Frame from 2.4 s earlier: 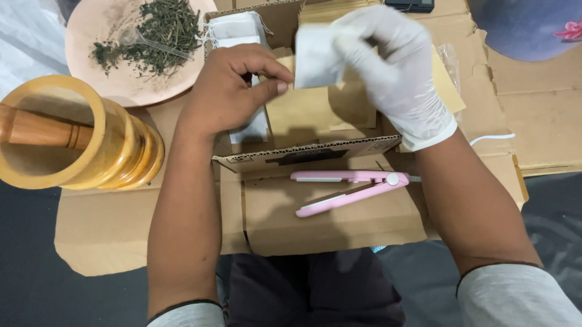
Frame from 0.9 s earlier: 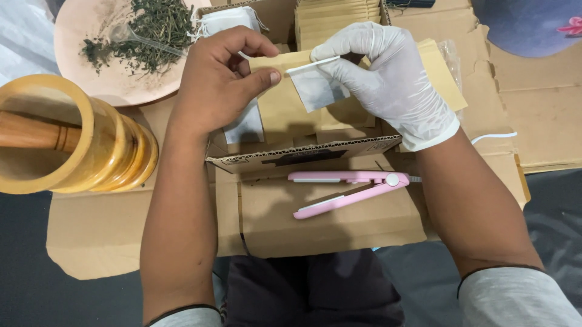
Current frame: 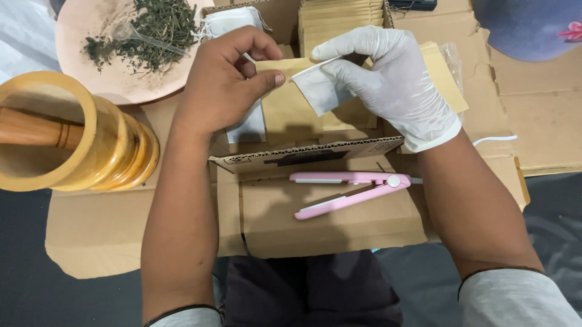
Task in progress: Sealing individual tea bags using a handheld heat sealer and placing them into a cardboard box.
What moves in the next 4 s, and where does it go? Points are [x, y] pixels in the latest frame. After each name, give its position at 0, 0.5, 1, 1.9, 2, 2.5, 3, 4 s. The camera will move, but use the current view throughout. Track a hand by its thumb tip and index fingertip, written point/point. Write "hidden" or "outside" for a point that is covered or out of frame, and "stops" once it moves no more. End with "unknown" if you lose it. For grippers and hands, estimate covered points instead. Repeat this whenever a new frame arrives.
white filled tea bag: [323, 86] [323, 88] [323, 89] [319, 99] [319, 101] stops
left hand: [282, 75]/[276, 62] [283, 77]/[278, 65] [282, 76]/[277, 64] [288, 84]/[282, 74] [288, 83]/[282, 74] [287, 80]/[287, 77] [285, 78]/[283, 74] [287, 83]/[269, 69]
right hand: [326, 61]/[318, 55] [327, 64]/[319, 54] [322, 64]/[318, 58] [319, 82]/[322, 70] [317, 83]/[322, 75] [317, 88]/[318, 81] [320, 85]/[318, 73] [318, 86]/[315, 66]

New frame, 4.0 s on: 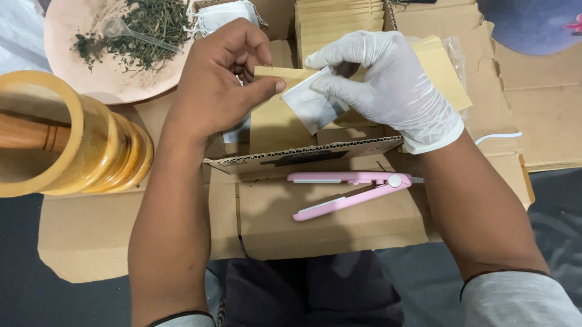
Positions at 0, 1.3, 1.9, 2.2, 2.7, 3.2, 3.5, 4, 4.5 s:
white filled tea bag: [313, 102] [316, 102] [316, 105] [319, 99] [335, 41] [325, 37] [317, 48] [304, 59] [319, 68]
brown kraft paper pouch: [279, 114] [282, 107] [284, 113] [285, 109] [286, 114] [289, 119] [290, 117] [293, 114] [299, 113]
left hand: [283, 81]/[264, 67] [285, 82]/[268, 37] [289, 77]/[275, 72] [285, 75]/[285, 68] [285, 80]/[284, 76] [284, 84]/[281, 84] [282, 82]/[281, 81] [280, 76]/[278, 76] [297, 97]/[287, 79]
right hand: [316, 84]/[312, 63] [318, 87]/[307, 51] [320, 88]/[308, 55] [333, 83]/[310, 56] [350, 21]/[359, 29] [328, 22]/[349, 13] [336, 34]/[341, 32] [316, 80]/[309, 61] [302, 84]/[315, 94]

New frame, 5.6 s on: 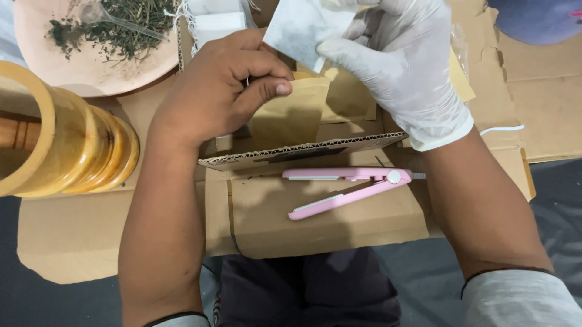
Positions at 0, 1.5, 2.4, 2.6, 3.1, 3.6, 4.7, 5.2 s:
white filled tea bag: [305, 30] [301, 40] [295, 30] [299, 28] [304, 44] hidden [338, 33] [335, 34]
brown kraft paper pouch: [287, 114] [288, 114] [293, 100] [293, 98] [291, 99] [284, 76] [274, 76] [279, 76]
left hand: [289, 83]/[289, 89] [293, 96]/[260, 72] [289, 95]/[258, 40] [292, 94]/[257, 39] [293, 94]/[255, 42] [270, 100]/[286, 48] [277, 95]/[266, 61] [278, 94]/[290, 57]
right hand: [317, 46]/[331, 10] [315, 67]/[314, 37] [323, 47]/[332, 36] [320, 52]/[331, 38] [320, 57]/[331, 48] unknown

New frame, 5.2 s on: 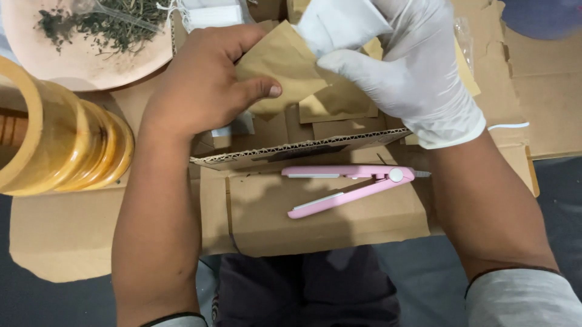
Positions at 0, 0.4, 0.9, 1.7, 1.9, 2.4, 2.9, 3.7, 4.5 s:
white filled tea bag: [338, 25] [337, 22] [332, 39] [329, 45] [333, 51] [330, 41] [330, 60] [336, 63] [324, 43]
brown kraft paper pouch: [279, 70] [281, 62] [277, 70] [278, 81] [278, 85] [282, 68] [283, 72] [292, 69] [275, 61]
left hand: [278, 89]/[291, 49] [277, 83]/[289, 50] [278, 72]/[286, 60] [287, 71]/[286, 67] [285, 74]/[285, 65] [278, 90]/[290, 58] [286, 93]/[296, 60] [290, 79]/[287, 69] [287, 73]/[264, 55]
right hand: [313, 47]/[325, 39] [308, 57]/[330, 32] [302, 70]/[365, 67] [316, 77]/outside [311, 77]/outside [311, 72]/[309, 20] [315, 81]/outside [313, 100]/outside [311, 80]/outside

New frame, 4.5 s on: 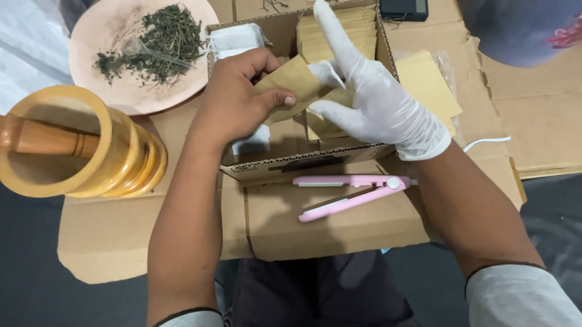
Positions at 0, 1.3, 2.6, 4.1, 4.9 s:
white filled tea bag: [325, 74] [324, 70] [342, 57] stops
brown kraft paper pouch: [287, 88] [289, 88] [295, 84] [295, 73] [310, 73]
left hand: [296, 97]/[279, 84] [296, 89]/[299, 73] [288, 103]/[300, 73] [302, 104]/[296, 48] [307, 103]/[294, 13]
right hand: [316, 102]/[323, 5] [317, 81]/outside [320, 76]/outside [329, 67]/[337, 0] [321, 80]/outside

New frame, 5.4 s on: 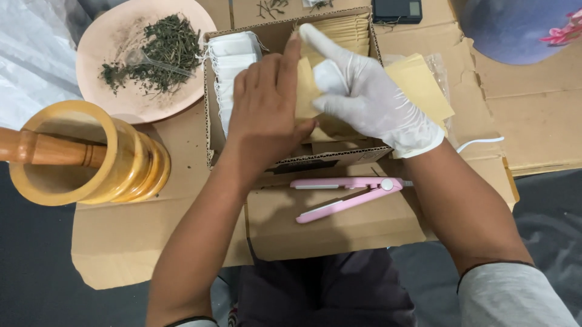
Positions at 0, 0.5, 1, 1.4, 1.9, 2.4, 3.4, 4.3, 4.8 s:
white filled tea bag: [329, 78] [323, 86] [329, 72] [330, 65] [328, 72] [326, 61] hidden hidden hidden
brown kraft paper pouch: [306, 95] [296, 108] [296, 95] [295, 88] [293, 90] [292, 82] [291, 91] [291, 89] [294, 87]
left hand: [313, 125]/[294, 42] [292, 139]/[290, 83] [289, 125]/[288, 86] [291, 107]/[293, 87] [285, 104]/[292, 74] [281, 94]/[285, 77] [282, 99]/[285, 79] [286, 107]/[292, 76] [287, 112]/[292, 75]
right hand: [313, 108]/[305, 27] [320, 100]/[310, 29] [312, 99]/[309, 24] [307, 94]/[316, 12] [308, 97]/[311, 20] [305, 93]/[320, 11] [302, 102]/[317, 14] [303, 90]/[313, 17] [303, 89]/[314, 20]

